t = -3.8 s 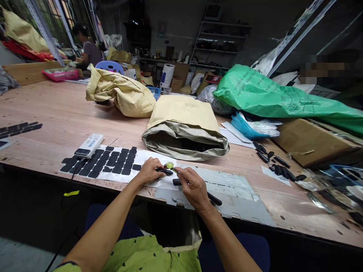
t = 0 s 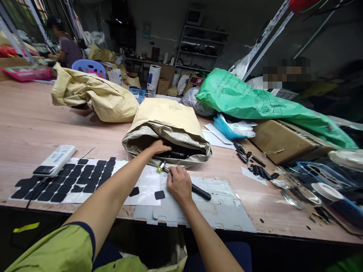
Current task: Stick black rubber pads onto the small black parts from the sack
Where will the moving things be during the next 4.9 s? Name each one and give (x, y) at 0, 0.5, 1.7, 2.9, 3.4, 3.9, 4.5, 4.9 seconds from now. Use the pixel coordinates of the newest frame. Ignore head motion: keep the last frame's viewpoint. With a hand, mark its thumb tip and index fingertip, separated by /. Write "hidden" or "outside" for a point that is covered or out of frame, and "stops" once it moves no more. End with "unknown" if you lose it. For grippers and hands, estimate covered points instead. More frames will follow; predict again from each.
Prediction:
small mallet with yellow tip and black handle: (184, 183) (184, 182) (183, 187) (185, 192) (185, 184) stops
small black plastic part: hidden (151, 168) (150, 187) (151, 186) (151, 185) (157, 260) hidden hidden
left hand: (170, 150)/(167, 146) (162, 154)/(164, 146) (150, 191)/(149, 184) (150, 190)/(149, 185) (151, 187)/(148, 186) (154, 267)/(156, 258) (165, 216)/(169, 212) (148, 156)/(147, 153)

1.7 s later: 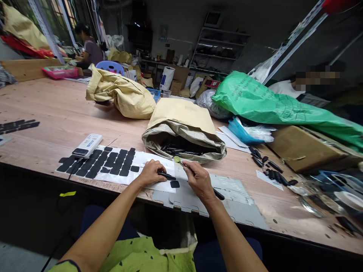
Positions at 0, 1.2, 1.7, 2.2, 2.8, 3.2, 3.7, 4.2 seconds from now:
small black plastic part: (167, 176) (167, 176) (167, 174) (171, 240) hidden hidden hidden hidden
small black plastic part: hidden hidden hidden hidden hidden (170, 150) (167, 173) (166, 174)
left hand: (167, 180)/(165, 174) (166, 179)/(165, 175) (168, 176)/(165, 175) (168, 244)/(170, 238) (184, 199)/(186, 197) (164, 150)/(163, 147) (166, 176)/(169, 173) (164, 176)/(165, 174)

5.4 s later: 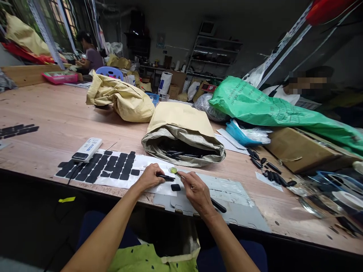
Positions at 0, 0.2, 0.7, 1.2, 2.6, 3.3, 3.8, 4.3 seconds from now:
small mallet with yellow tip and black handle: (198, 191) (204, 181) stops
left hand: (164, 180)/(166, 178) (163, 180)/(165, 178) (169, 185)/(169, 184) (162, 236)/(164, 222) (168, 173)/(162, 153) (169, 178)/(171, 160) (164, 136)/(164, 136) unknown
right hand: (184, 178)/(177, 171) (189, 171)/(184, 166) (189, 171)/(186, 167) stops

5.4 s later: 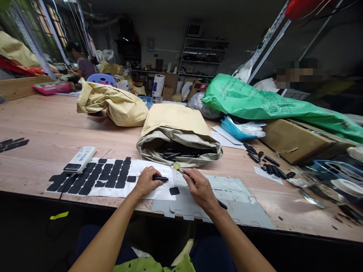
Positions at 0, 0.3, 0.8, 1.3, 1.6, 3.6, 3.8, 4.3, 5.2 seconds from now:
small mallet with yellow tip and black handle: (200, 187) (190, 190) (197, 193) (202, 184) (199, 179) (223, 190) (200, 180) (199, 180) (191, 189)
small black plastic part: hidden hidden hidden hidden hidden hidden hidden (166, 152) (162, 180)
left hand: (162, 182)/(161, 179) (160, 182)/(160, 180) (160, 182)/(161, 180) (159, 182)/(160, 180) (160, 183)/(160, 181) (246, 175)/(242, 132) (186, 151)/(184, 154) (164, 153)/(164, 152) (159, 182)/(160, 178)
right hand: (185, 175)/(180, 170) (175, 180)/(169, 174) (180, 181)/(173, 174) (186, 174)/(180, 169) (185, 173)/(179, 169) (183, 172)/(180, 170) (184, 173)/(181, 170) (184, 173)/(181, 170) (176, 177)/(170, 172)

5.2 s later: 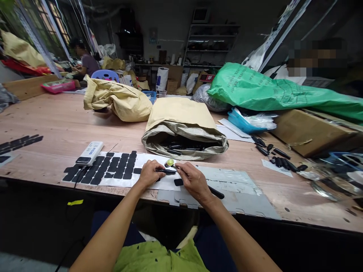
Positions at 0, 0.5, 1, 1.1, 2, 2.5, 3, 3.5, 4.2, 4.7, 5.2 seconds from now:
small mallet with yellow tip and black handle: (196, 180) (197, 182) (202, 172) (201, 170) (201, 169) (201, 169) (201, 169) (201, 170) (202, 170) (193, 178) (195, 180)
small black plastic part: hidden hidden hidden hidden hidden hidden (175, 143) (167, 170) (167, 170) (166, 169) (164, 169)
right hand: (180, 168)/(175, 164) (180, 172)/(174, 166) (185, 164)/(181, 160) (186, 163)/(182, 161) (185, 164)/(183, 161) (185, 164)/(183, 162) (185, 164)/(183, 161) (185, 165)/(183, 161) (186, 163)/(182, 160) (177, 170)/(171, 164) (180, 171)/(175, 166)

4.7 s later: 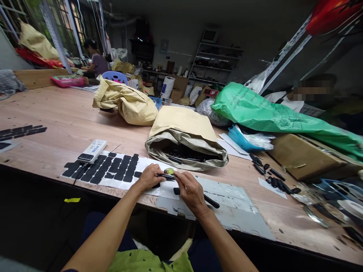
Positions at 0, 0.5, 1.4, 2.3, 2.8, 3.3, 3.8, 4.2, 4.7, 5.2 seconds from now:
small mallet with yellow tip and black handle: (193, 188) (195, 191) (204, 183) (204, 183) (204, 183) (204, 183) (203, 184) (193, 190) (194, 190) (202, 183)
small black plastic part: hidden hidden hidden hidden (177, 159) (171, 174) (167, 178) stops
left hand: (165, 179)/(166, 178) (165, 178)/(166, 177) (167, 181)/(168, 181) (187, 181)/(189, 180) (174, 161)/(175, 160) (169, 173)/(171, 174) (167, 180)/(166, 176) stops
right hand: (178, 179)/(172, 171) (181, 180)/(175, 174) (188, 173)/(186, 170) (188, 173)/(186, 170) (188, 173)/(186, 170) (188, 173)/(186, 170) (189, 173)/(186, 170) (179, 177)/(174, 172) (179, 179)/(174, 174) (187, 171)/(183, 167)

